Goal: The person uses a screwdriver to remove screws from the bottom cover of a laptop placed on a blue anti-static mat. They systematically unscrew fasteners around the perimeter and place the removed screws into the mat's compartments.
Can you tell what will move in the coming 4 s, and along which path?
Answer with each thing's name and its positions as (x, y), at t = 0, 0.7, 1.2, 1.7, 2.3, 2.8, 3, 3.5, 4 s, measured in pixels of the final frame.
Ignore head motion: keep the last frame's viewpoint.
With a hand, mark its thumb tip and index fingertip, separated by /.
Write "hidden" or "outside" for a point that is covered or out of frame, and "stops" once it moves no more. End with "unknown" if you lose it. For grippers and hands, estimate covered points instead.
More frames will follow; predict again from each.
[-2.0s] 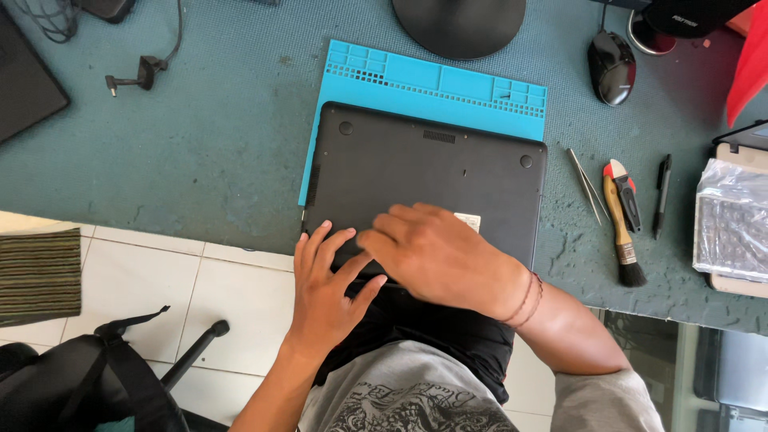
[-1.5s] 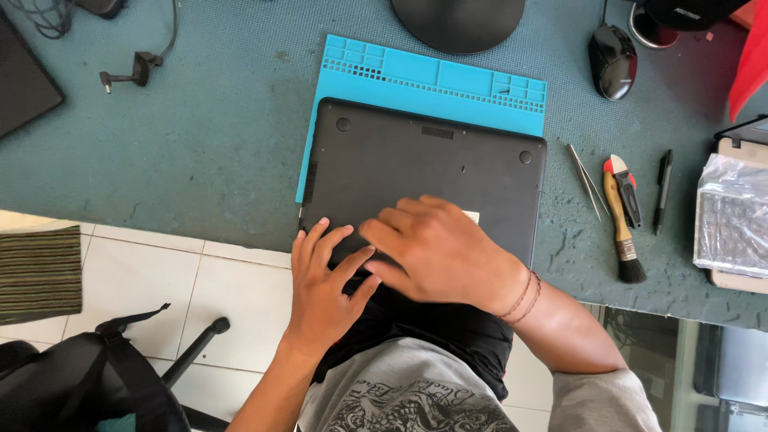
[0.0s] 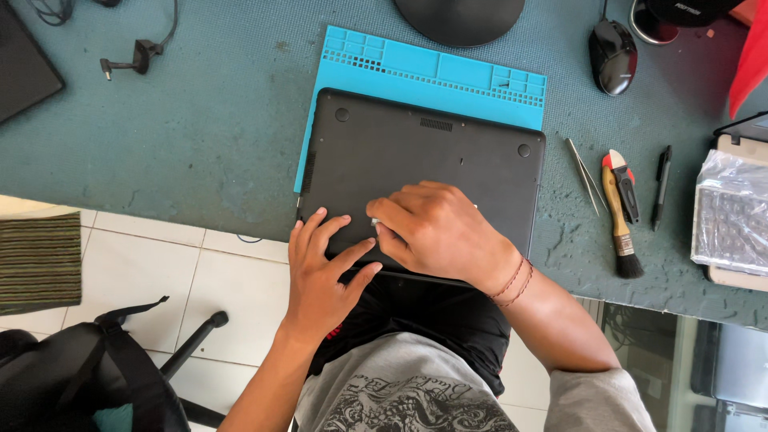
right hand: (380, 221)/(378, 219) (380, 239)/(367, 240) (371, 230)/(372, 225) (377, 236)/(368, 238) (371, 229)/(359, 231) (365, 228)/(370, 232) (363, 227)/(370, 231) (354, 235)/(388, 242) (382, 240)/(373, 240)

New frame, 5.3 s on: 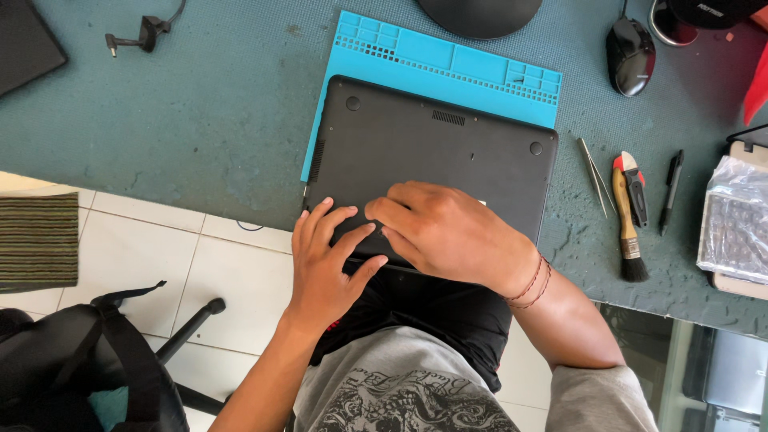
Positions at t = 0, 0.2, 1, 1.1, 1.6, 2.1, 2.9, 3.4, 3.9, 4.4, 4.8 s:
black and red precision screwdriver: (382, 229) (386, 228) (484, 201) (470, 212) (457, 220) (425, 239) (313, 229) hidden hidden hidden hidden
left hand: (386, 254)/(368, 227) (387, 258)/(370, 229) (408, 254)/(395, 227) (411, 251)/(404, 233) (416, 235)/(418, 231) (392, 251)/(387, 244) (331, 255)/(307, 222) (327, 258)/(308, 236) (324, 249)/(307, 221) (322, 248)/(310, 223) (322, 252)/(309, 228)
right hand: (386, 226)/(376, 215) (387, 226)/(373, 214) (491, 191)/(505, 178) (479, 202)/(491, 189) (446, 219)/(455, 208) (410, 240)/(414, 232) (296, 218)/(314, 220) (275, 215)/(290, 225) (278, 214)/(290, 229) (285, 243)/(275, 240) (280, 237)/(279, 223)

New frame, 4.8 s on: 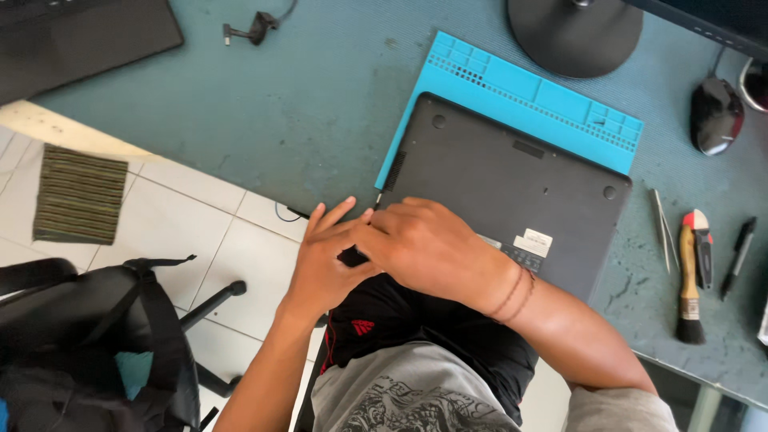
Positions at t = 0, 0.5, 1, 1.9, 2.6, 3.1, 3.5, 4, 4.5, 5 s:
black and red precision screwdriver: hidden hidden hidden (366, 241) (365, 243) (369, 241) (394, 224) (412, 214) (419, 207) (403, 222)
right hand: (365, 242)/(364, 229) (363, 246)/(369, 242) (366, 244)/(370, 234) (369, 233)/(377, 230) (370, 236)/(377, 242) (371, 236)/(372, 229) (383, 222)/(379, 215) (404, 216)/(401, 202) (409, 204)/(410, 189) (389, 218)/(388, 210)

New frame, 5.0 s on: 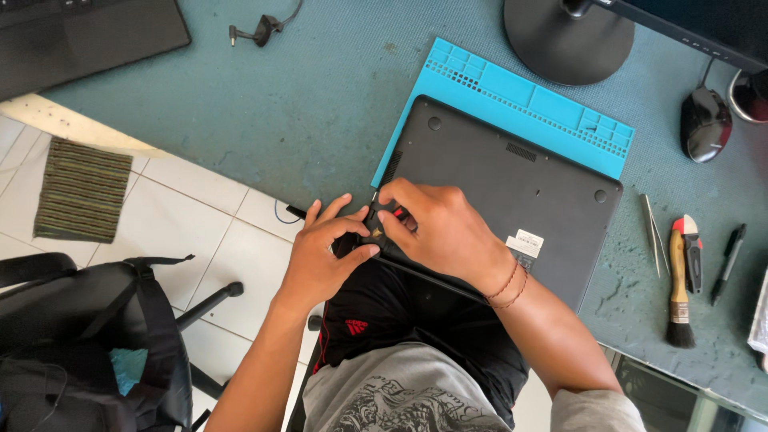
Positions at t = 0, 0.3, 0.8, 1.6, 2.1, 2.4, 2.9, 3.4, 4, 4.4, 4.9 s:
black and red precision screwdriver: (397, 217) (407, 211) (429, 208) (574, 269) (599, 289) (603, 291) (598, 287) (621, 278) (621, 284) (641, 292) (639, 288)
left hand: (377, 249)/(368, 238) (376, 244)/(371, 240) (383, 243)/(380, 235) (540, 244)/(547, 245) (581, 131)/(578, 131) (579, 126)/(564, 135) (545, 248)/(555, 222) (507, 262)/(503, 217) (462, 260)/(456, 226) (542, 313)/(540, 261) (601, 320)/(605, 247)
right hand: (384, 213)/(383, 205) (395, 209)/(396, 199) (420, 201)/(423, 192) (592, 259)/(595, 265) (626, 282)/(623, 289) (626, 284)/(624, 293) (622, 284)/(625, 289) (637, 281)/(662, 285) (645, 288)/(661, 291) (667, 292)/(672, 291) (667, 291)/(673, 285)

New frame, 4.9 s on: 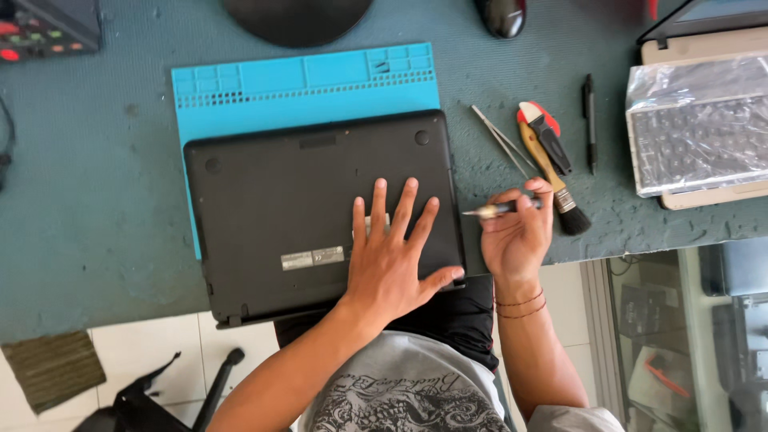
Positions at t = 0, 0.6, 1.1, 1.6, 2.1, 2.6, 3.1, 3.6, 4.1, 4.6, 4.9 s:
black and red precision screwdriver: (504, 208) (487, 153) (471, 152) hidden hidden hidden (460, 159) (468, 148) stops
left hand: (463, 273)/(434, 199) (472, 242)/(440, 179) (469, 240)/(439, 177) (470, 240)/(439, 177) (466, 238)/(439, 176) (466, 238)/(439, 177) (465, 238)/(440, 176) (481, 269)/(461, 214) (483, 276)/(450, 207) (464, 264)/(431, 206) (479, 244)/(439, 179)
right hand: (526, 199)/(533, 187) (485, 143)/(502, 128) (457, 144)/(470, 142) (449, 145)/(470, 154) (455, 174)/(455, 171) (460, 175)/(455, 172) (460, 173)/(457, 153) (446, 153)/(469, 135) (448, 139)/(472, 135) (459, 152)/(462, 144) (441, 151)/(468, 151)

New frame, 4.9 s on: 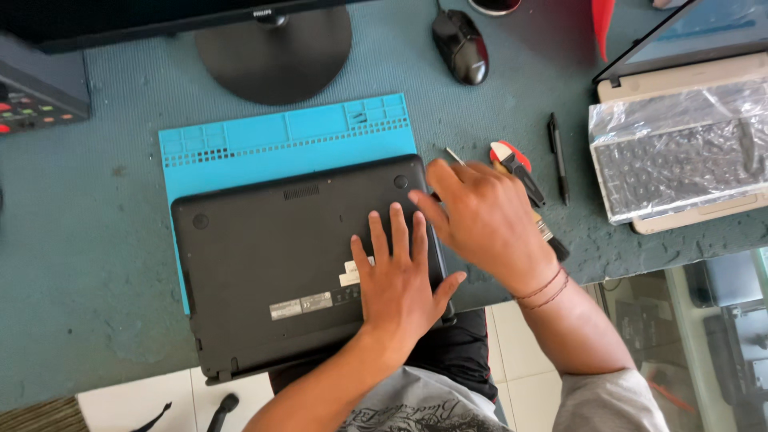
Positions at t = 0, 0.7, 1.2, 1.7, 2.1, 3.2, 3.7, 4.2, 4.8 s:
black and red precision screwdriver: (438, 194) (441, 187) (438, 189) (438, 193) (447, 187) (439, 192) (440, 188) (441, 192) (464, 183)
right hand: (416, 196)/(442, 194) (430, 194)/(437, 172) (435, 183)/(445, 179) (444, 201)/(437, 184) (436, 193)/(446, 182) (438, 201)/(435, 180) (431, 194)/(435, 178) (446, 203)/(440, 186) (467, 177)/(472, 175)

